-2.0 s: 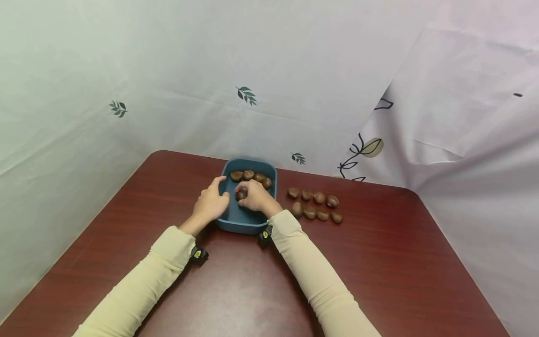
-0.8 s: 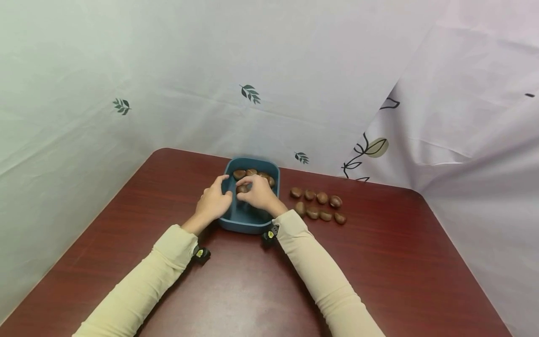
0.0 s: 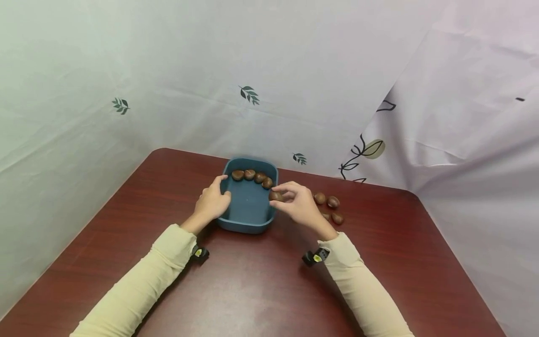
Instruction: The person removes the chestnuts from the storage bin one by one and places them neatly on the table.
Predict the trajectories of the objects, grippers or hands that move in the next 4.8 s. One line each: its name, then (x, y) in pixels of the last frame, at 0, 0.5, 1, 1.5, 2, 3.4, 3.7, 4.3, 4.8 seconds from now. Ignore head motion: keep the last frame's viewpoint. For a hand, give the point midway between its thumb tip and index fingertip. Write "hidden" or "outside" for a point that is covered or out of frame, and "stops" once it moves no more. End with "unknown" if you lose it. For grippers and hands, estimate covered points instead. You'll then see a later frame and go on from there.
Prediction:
brown chestnut: (276, 197) (293, 214) (298, 224) stops
right hand: (266, 198) (287, 217) (290, 228) (290, 229) (292, 228) (266, 183) (251, 178) (251, 176) (247, 181)

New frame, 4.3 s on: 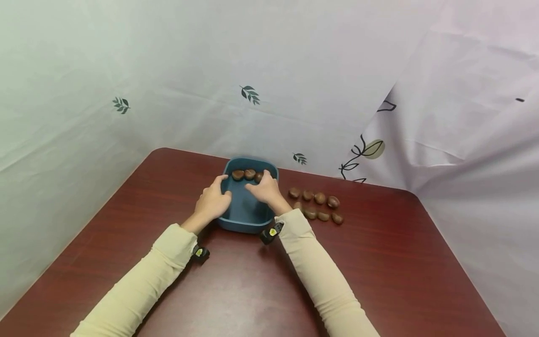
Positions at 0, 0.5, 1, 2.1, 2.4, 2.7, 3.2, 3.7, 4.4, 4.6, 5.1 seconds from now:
brown chestnut: hidden hidden (252, 185) (248, 190) (245, 190) (245, 187) (258, 192) (282, 201) (315, 223) stops
right hand: (251, 176) (247, 180) (240, 187) (236, 195) (232, 193) (232, 189) (245, 193) (272, 201) (307, 224) (308, 227) (307, 230)

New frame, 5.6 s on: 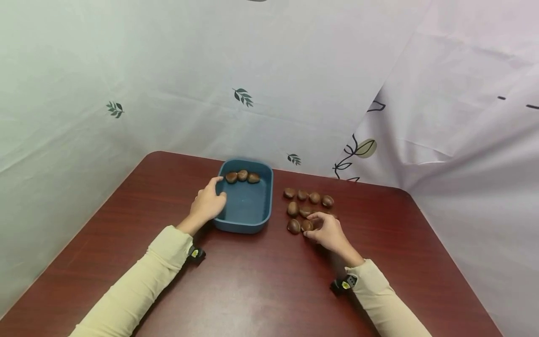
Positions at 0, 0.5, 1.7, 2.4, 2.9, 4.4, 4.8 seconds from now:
brown chestnut: (253, 178) (253, 178) (253, 178) hidden hidden (241, 182) (239, 171)
right hand: (303, 228) (298, 204) (244, 177) (242, 171) (240, 171) (235, 184) (233, 171)

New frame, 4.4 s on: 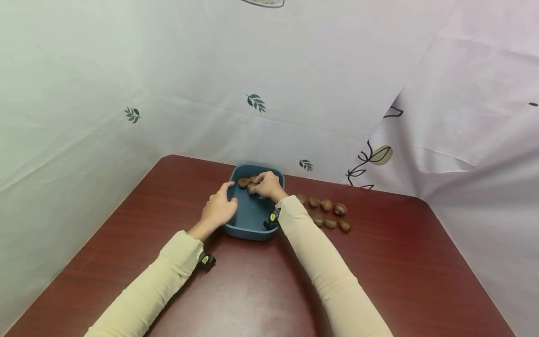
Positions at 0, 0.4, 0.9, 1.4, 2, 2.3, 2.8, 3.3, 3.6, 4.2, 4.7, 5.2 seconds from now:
brown chestnut: (253, 186) (250, 176) (245, 188) (239, 200) (255, 198) (287, 207) (327, 225) (334, 234) stops
right hand: (246, 188) (245, 176) (243, 194) (226, 210) (243, 204) (276, 211) (320, 229) (325, 236) (328, 236) stops

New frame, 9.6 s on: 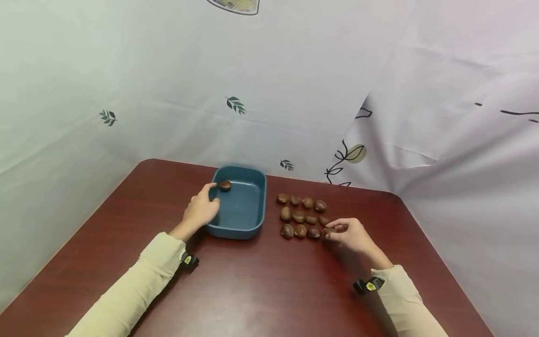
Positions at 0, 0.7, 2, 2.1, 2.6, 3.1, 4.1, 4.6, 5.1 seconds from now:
brown chestnut: (225, 185) (225, 185) (225, 185) (225, 185) (225, 185) (223, 185) (236, 175) (273, 193) (293, 244)
right hand: (324, 234) (327, 237) (239, 175) (235, 174) (223, 175) (217, 185) (225, 179) (263, 197) (283, 247)

